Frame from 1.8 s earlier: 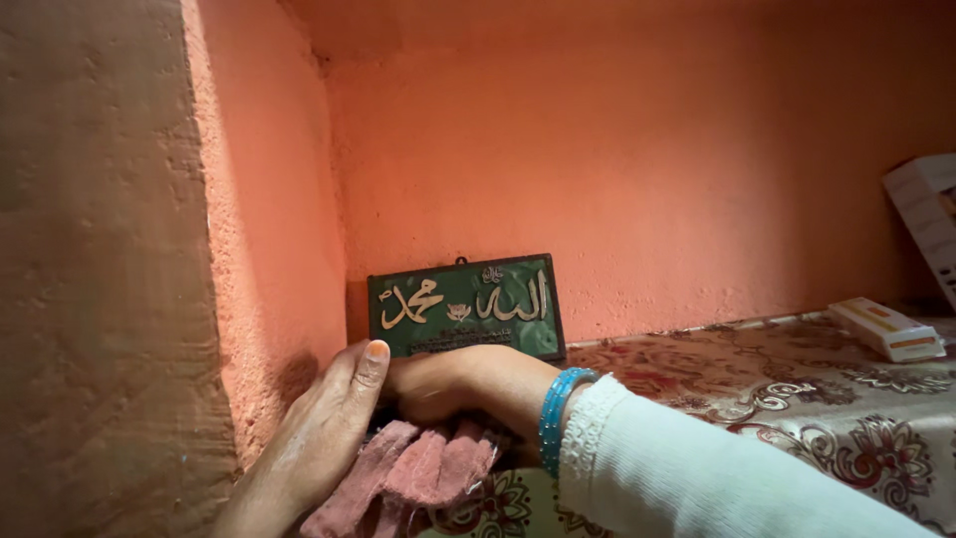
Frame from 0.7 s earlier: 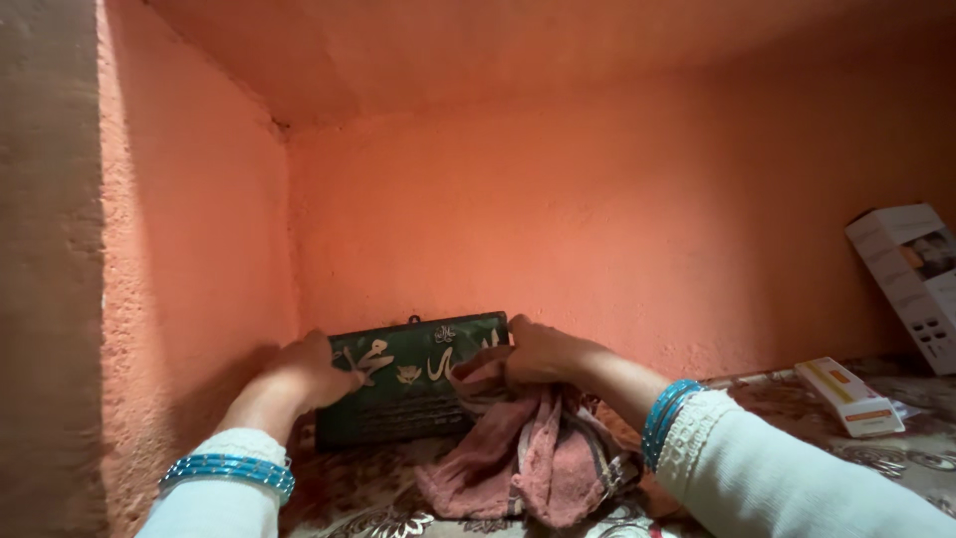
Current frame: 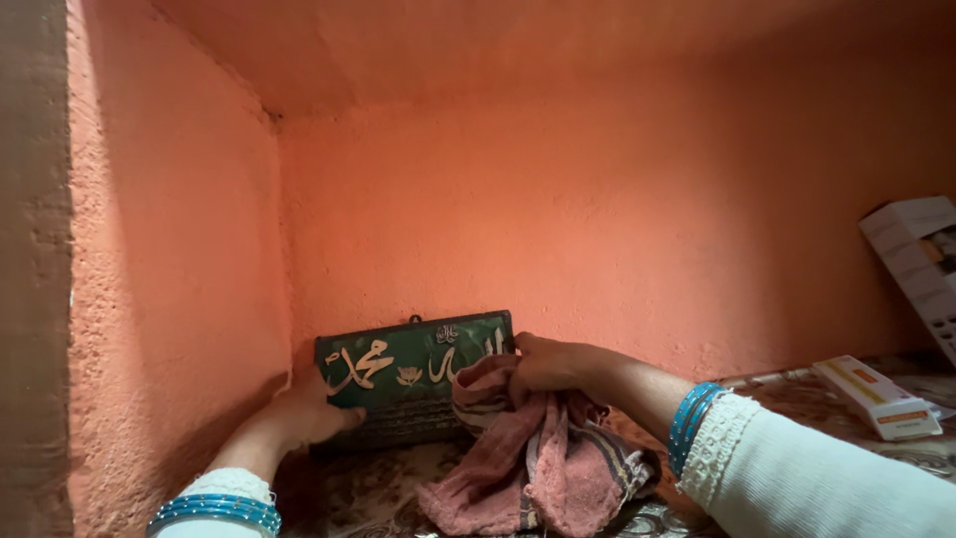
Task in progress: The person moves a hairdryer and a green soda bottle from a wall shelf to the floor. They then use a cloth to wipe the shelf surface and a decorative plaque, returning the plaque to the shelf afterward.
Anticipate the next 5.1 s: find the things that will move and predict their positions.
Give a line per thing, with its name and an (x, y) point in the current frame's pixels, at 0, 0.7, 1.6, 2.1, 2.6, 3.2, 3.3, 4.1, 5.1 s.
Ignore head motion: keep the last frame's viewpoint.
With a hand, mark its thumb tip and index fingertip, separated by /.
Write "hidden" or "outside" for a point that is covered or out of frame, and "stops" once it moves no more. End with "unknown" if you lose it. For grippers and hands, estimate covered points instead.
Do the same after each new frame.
green calligraphy plaque: (415, 381) (425, 343) (706, 290) (737, 356) (731, 380) (730, 383) (730, 385) (735, 393) (824, 369)
pink striped cloth: (535, 453) (539, 449) outside outside outside outside outside outside (624, 403)
left hand: (358, 419)/(341, 371) (354, 369)/(344, 341) (629, 313)/(591, 276) (660, 350)/(640, 345) (666, 365)/(654, 379) (697, 368)/(660, 387) (703, 373)/(666, 393) (723, 417)/(659, 409) (415, 376)/(400, 369)
right hand: (524, 401)/(519, 361) (529, 369)/(499, 308) (938, 267)/(935, 267) (954, 338)/outside outside (939, 337)/outside (936, 333)/outside (941, 291)/outside (569, 319)/(559, 303)

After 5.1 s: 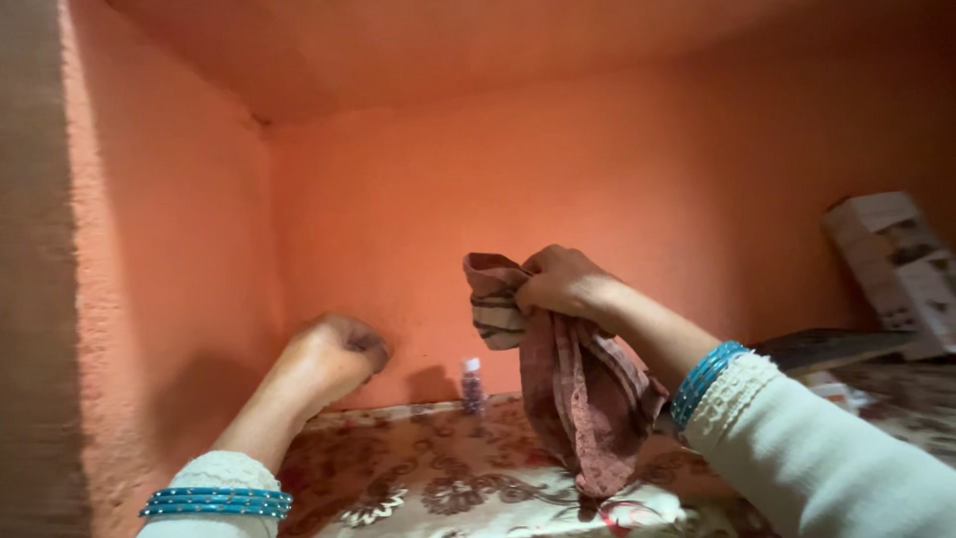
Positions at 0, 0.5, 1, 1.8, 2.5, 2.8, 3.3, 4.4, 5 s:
pink striped cloth: (575, 381) (564, 374) (563, 389) (531, 431) (538, 416) (488, 408) (361, 445) (363, 433) (468, 417)
small clear bottle with white cap: (472, 386) (472, 386) (468, 378) (409, 341) (358, 309) (320, 307) (290, 307) (292, 340) (307, 352)
left hand: (386, 350)/(374, 344) (439, 378)/(443, 332) (466, 388)/(458, 358) (482, 378)/(480, 368) (362, 304)/(346, 321) (321, 297)/(318, 313) (294, 296)/(294, 316) (293, 321)/(300, 357) (302, 335)/(315, 367)
right hand: (527, 303)/(524, 288) (547, 291)/(548, 269) (550, 305)/(547, 286) (483, 359)/(484, 318) (494, 338)/(481, 303) (406, 362)/(380, 339) (290, 446)/(226, 440) (288, 429)/(265, 421) (373, 393)/(380, 389)

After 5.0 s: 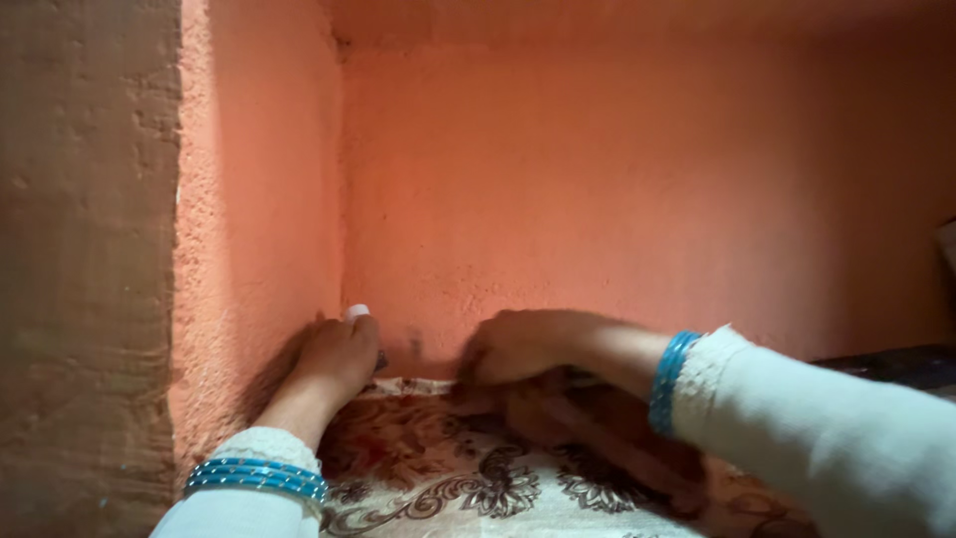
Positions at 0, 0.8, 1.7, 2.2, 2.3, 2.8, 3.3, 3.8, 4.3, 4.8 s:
pink striped cloth: (583, 421) (650, 421) (662, 429) (750, 399) (722, 372) (752, 434) (716, 496) (720, 476) (585, 452) (477, 445)
small clear bottle with white cap: (366, 333) (362, 348) (371, 351) (378, 359) (382, 354) (378, 358) (372, 351) (374, 338) (364, 316) (369, 305)
left hand: (360, 313)/(363, 351) (359, 323)/(342, 353) (369, 327)/(353, 352) (382, 327)/(357, 344) (376, 333)/(367, 355) (378, 331)/(357, 350) (367, 330)/(344, 353) (371, 313)/(348, 333) (359, 287)/(348, 328) (364, 283)/(342, 310)
right hand: (472, 388)/(464, 383) (541, 392)/(514, 382) (519, 405)/(499, 384) (651, 351)/(626, 333) (649, 333)/(632, 316) (621, 401)/(622, 379) (589, 467)/(501, 424) (579, 429)/(571, 400) (474, 424)/(460, 388) (373, 425)/(346, 405)

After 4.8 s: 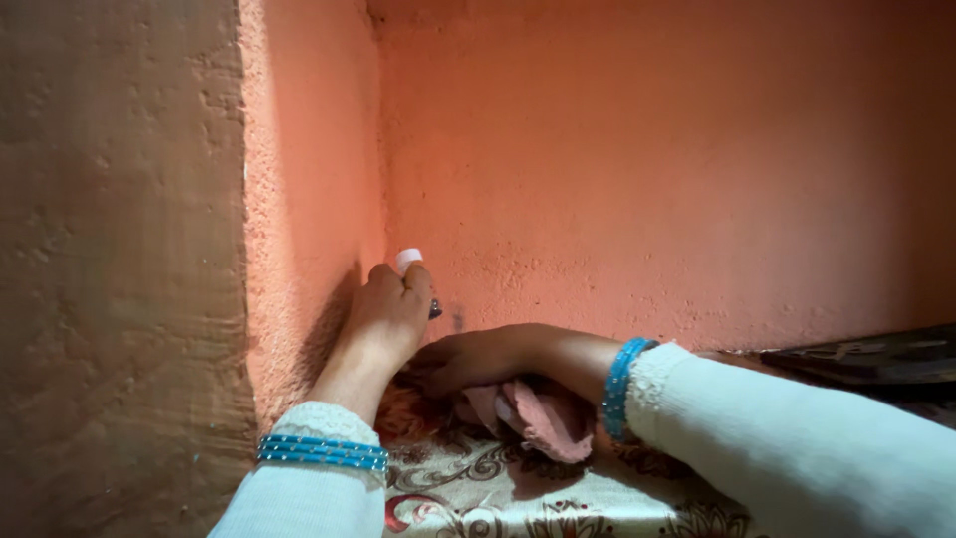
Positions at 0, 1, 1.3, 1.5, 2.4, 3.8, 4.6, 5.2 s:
pink striped cloth: (523, 415) outside outside outside outside outside (833, 393) (792, 400)
small clear bottle with white cap: (418, 284) (387, 310) (376, 333) (365, 343) (378, 411) (434, 345) (513, 331) (489, 345)
left hand: (414, 262)/(393, 289) (376, 269)/(387, 321) (369, 300)/(395, 362) (355, 319)/(382, 385) (388, 395)/(380, 456) (458, 325)/(416, 354) (536, 313)/(510, 325) (508, 330)/(484, 338)
right hand: (426, 395)/(399, 377) outside/(338, 513) outside outside outside outside (744, 336)/(678, 309) (729, 361)/(661, 338)

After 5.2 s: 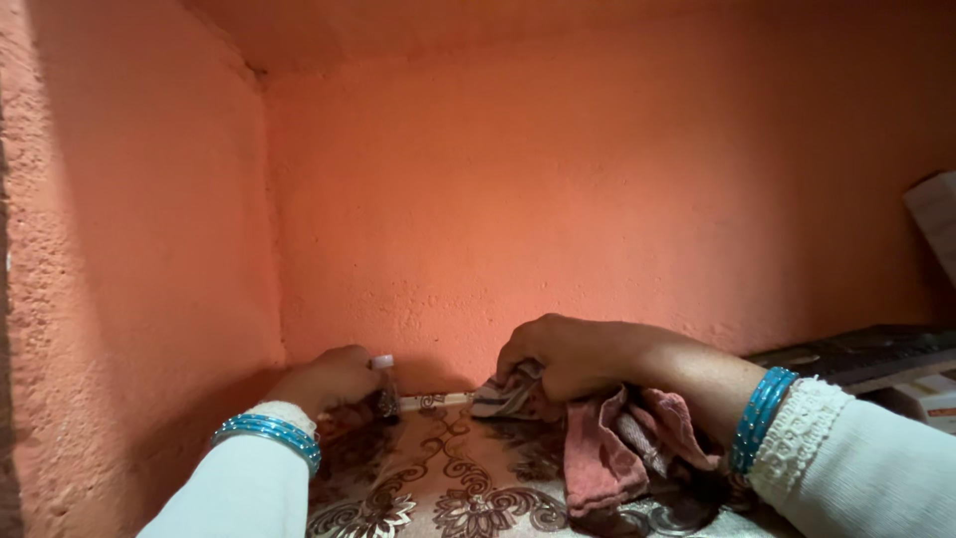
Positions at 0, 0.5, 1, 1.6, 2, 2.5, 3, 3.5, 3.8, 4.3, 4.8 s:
green calligraphy plaque: (866, 356) (866, 356) (866, 356) (866, 356) (866, 356) (866, 356) (866, 356) (848, 404) (834, 399) (870, 336) (860, 336)
pink striped cloth: (612, 436) (620, 441) (625, 444) (646, 436) (770, 430) outside outside outside outside outside outside
left hand: (390, 373)/(372, 382) (392, 383)/(373, 395) (398, 388)/(379, 391) (398, 317)/(367, 306) (485, 327)/(463, 324) (655, 360)/(616, 372) (677, 386)/(637, 376) (689, 381)/(659, 384) (687, 364)/(675, 386) (636, 304)/(652, 320) (637, 292)/(656, 298)
right hand: (555, 402)/(503, 380) (557, 413)/(509, 386) (554, 411)/(507, 381) (547, 363)/(516, 316) (688, 293)/(633, 235) (934, 285)/(874, 211) (945, 350)/outside (913, 361)/(917, 356) (926, 358)/(948, 375) outside outside

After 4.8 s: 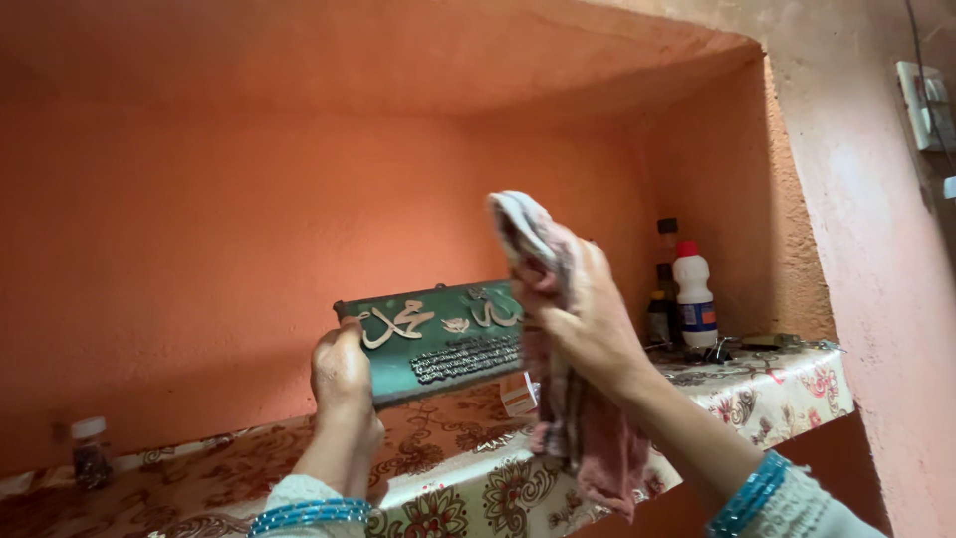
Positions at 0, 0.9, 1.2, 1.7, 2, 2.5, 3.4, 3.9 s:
green calligraphy plaque: (453, 341) (402, 363) (383, 354) (329, 351) (358, 358) (322, 354) (219, 321) (3, 368)
pink striped cloth: (575, 381) (514, 462) (497, 506) (541, 485) (506, 459) (536, 427) (534, 441) (420, 441)
left hand: (346, 318)/(369, 322) (327, 327)/(359, 329) (290, 339)/(317, 339) (233, 343)/(248, 334) (267, 329)/(300, 330) (212, 333)/(239, 334) (81, 321)/(122, 324) outside
right hand: (522, 290)/(547, 230) (424, 334)/(397, 285) (379, 403)/(334, 374) (435, 384)/(401, 369) (395, 336)/(359, 304) (468, 320)/(437, 279) (477, 328)/(471, 300) (283, 342)/(295, 327)

